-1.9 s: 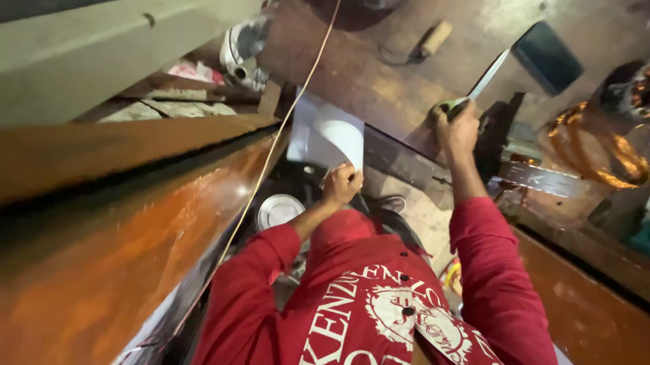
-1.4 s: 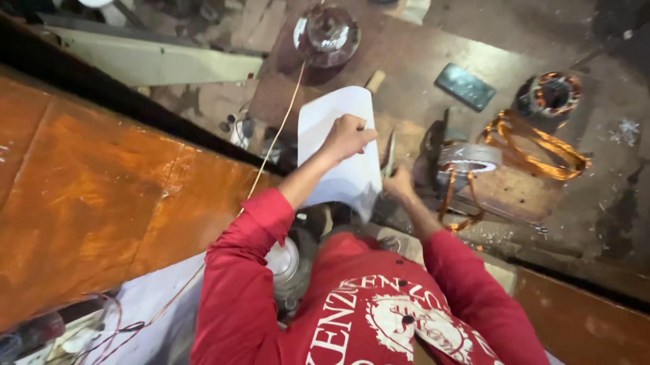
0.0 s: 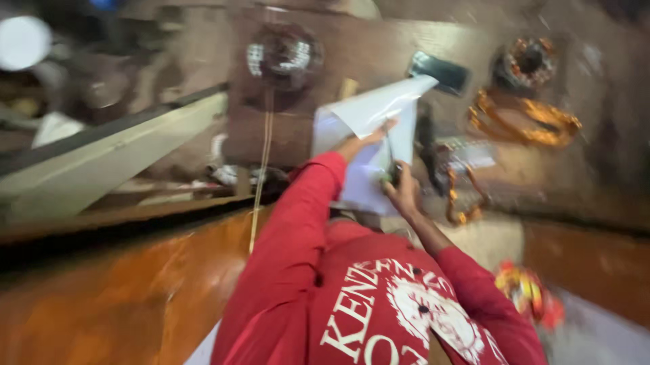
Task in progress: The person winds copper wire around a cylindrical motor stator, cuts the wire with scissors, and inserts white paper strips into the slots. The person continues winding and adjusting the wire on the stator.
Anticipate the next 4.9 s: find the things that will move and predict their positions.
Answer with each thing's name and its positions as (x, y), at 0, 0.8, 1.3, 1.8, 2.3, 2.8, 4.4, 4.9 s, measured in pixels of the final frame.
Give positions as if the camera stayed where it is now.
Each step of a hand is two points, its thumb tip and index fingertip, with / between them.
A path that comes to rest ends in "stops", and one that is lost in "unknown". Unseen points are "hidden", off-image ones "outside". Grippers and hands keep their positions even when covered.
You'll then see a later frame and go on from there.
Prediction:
green-handled scissors: (392, 165) (387, 141) (391, 147) (391, 147) (389, 143) (388, 140) (421, 213) (415, 218)
large white paper sheet: (368, 142) (363, 153) (364, 158) (364, 160) (361, 154) (366, 153) (356, 127) hidden
left hand: (403, 118)/(401, 103) (333, 204)/(323, 194) outside outside outside (344, 213)/(321, 204) (401, 182)/(405, 172) unknown
right hand: (385, 184)/(399, 164) (381, 162)/(385, 143) (380, 160)/(387, 146) (381, 162)/(388, 148) (380, 160)/(385, 146) (383, 167)/(389, 145) (428, 238)/(427, 209) (422, 244)/(422, 213)

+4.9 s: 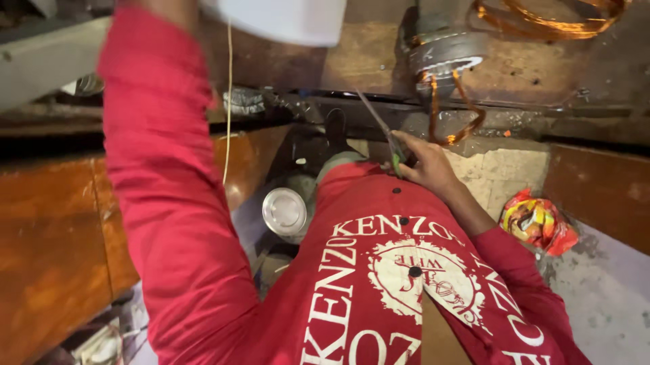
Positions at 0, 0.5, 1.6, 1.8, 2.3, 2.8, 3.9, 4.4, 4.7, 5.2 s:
green-handled scissors: (387, 137) (395, 131) (364, 130) (361, 127) (360, 126) (360, 128) (358, 120) stops
large white paper sheet: hidden hidden (374, 59) (373, 58) (368, 61) (368, 65) (364, 62) (365, 67) stops
right hand: (394, 167)/(395, 131) (390, 159)/(400, 125) (367, 152)/(365, 137) (361, 149)/(358, 132) (360, 147)/(358, 130) (359, 150)/(356, 132) (360, 138)/(358, 125) stops

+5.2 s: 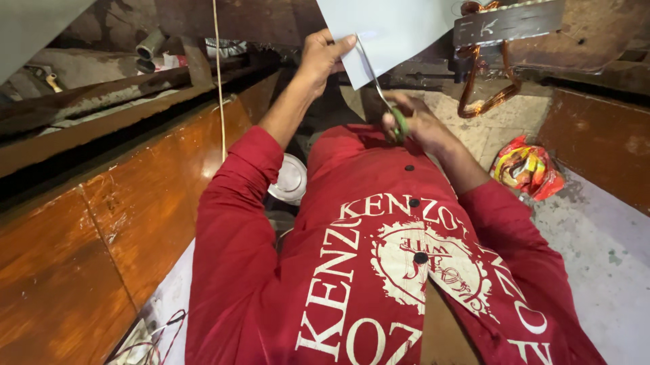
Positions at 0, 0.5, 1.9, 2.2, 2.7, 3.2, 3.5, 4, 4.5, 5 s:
green-handled scissors: (380, 91) (381, 88) (380, 79) (374, 62) (372, 66) (370, 69) (356, 56) (350, 57) (335, 31) (320, 23)
large white paper sheet: (388, 28) (399, 28) (404, 31) (396, 31) (396, 26) (401, 30) (391, 23) (382, 4) outside outside
long white paper strip: hidden hidden (361, 64) (361, 63) (360, 66) (361, 70) (347, 58) (336, 44) (338, 38) (320, 35)
left hand: (352, 37)/(356, 36) (346, 27)/(350, 28) (341, 16)/(345, 16) (338, 14)/(344, 14) (329, 13)/(335, 13) (311, 5)/(317, 8) (304, 9)/(310, 9) outside outside outside
right hand: (385, 119)/(378, 96) (382, 112)/(375, 94) (381, 109)/(377, 84) (378, 92)/(376, 70) (375, 93)/(369, 72) (367, 93)/(363, 67) (361, 87)/(353, 62) (348, 78)/(343, 54) (334, 58)/(326, 33) (320, 51)/(314, 24)

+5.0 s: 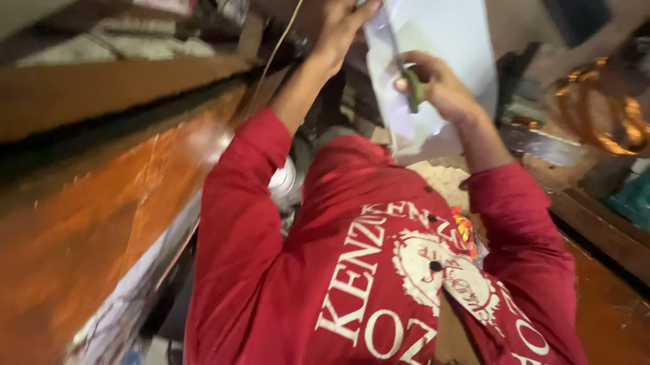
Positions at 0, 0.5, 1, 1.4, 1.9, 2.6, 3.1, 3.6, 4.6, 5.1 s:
green-handled scissors: (402, 66) (414, 91) (427, 133) (429, 141) (432, 113) (486, 68) (427, 108) (430, 96) stops
large white paper sheet: (442, 61) (430, 53) (386, 106) (283, 45) (288, 46) (294, 47) stops
long white paper strip: (388, 71) (393, 119) (387, 142) hidden hidden (419, 74) (387, 33) (398, 41) stops
left hand: (371, 7)/(372, 10) (390, 94)/(386, 95) (381, 111)/(376, 109) (390, 62)/(385, 58) (382, 82)/(379, 71) (427, 130)/(441, 103) (426, 49)/(433, 36) (436, 61)/(433, 47) (431, 58)/(430, 45) (430, 60)/(431, 46)
right hand: (394, 89)/(393, 63) (399, 125)/(407, 93) (410, 163)/(420, 136) (409, 169)/(425, 146) (404, 136)/(425, 112) (448, 79)/(473, 64) (407, 133)/(414, 114) (409, 116)/(417, 96) (409, 117)/(418, 96) (404, 118)/(415, 98)

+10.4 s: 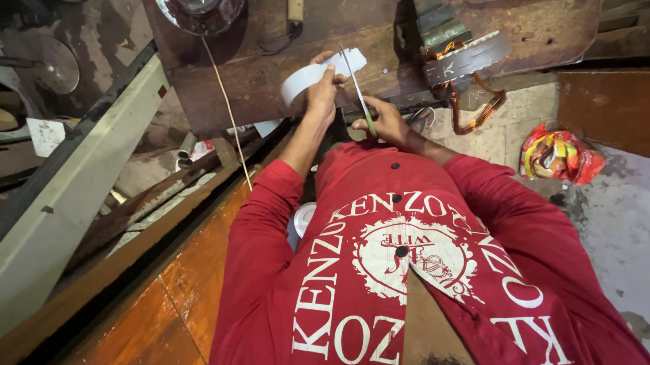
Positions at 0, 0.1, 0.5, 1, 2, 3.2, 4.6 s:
green-handled scissors: (359, 93) (356, 96) (356, 98) (354, 95) (380, 43) stops
long white paper strip: (303, 78) (296, 80) (298, 82) (304, 82) (284, 50) stops
small white paper slip: hidden hidden hidden hidden hidden (419, 119) (446, 81)
left hand: (334, 67)/(330, 58) (337, 67)/(332, 59) (336, 69)/(331, 61) (338, 71)/(332, 62) (321, 89)/(317, 88) (411, 114)/(414, 111) (345, 88)/(335, 67)
right hand: (353, 125)/(355, 98) (351, 125)/(354, 94) (351, 126)/(354, 95) (350, 126)/(352, 96) (356, 108)/(351, 83) (424, 125)/(428, 115) (446, 85)/(453, 81)

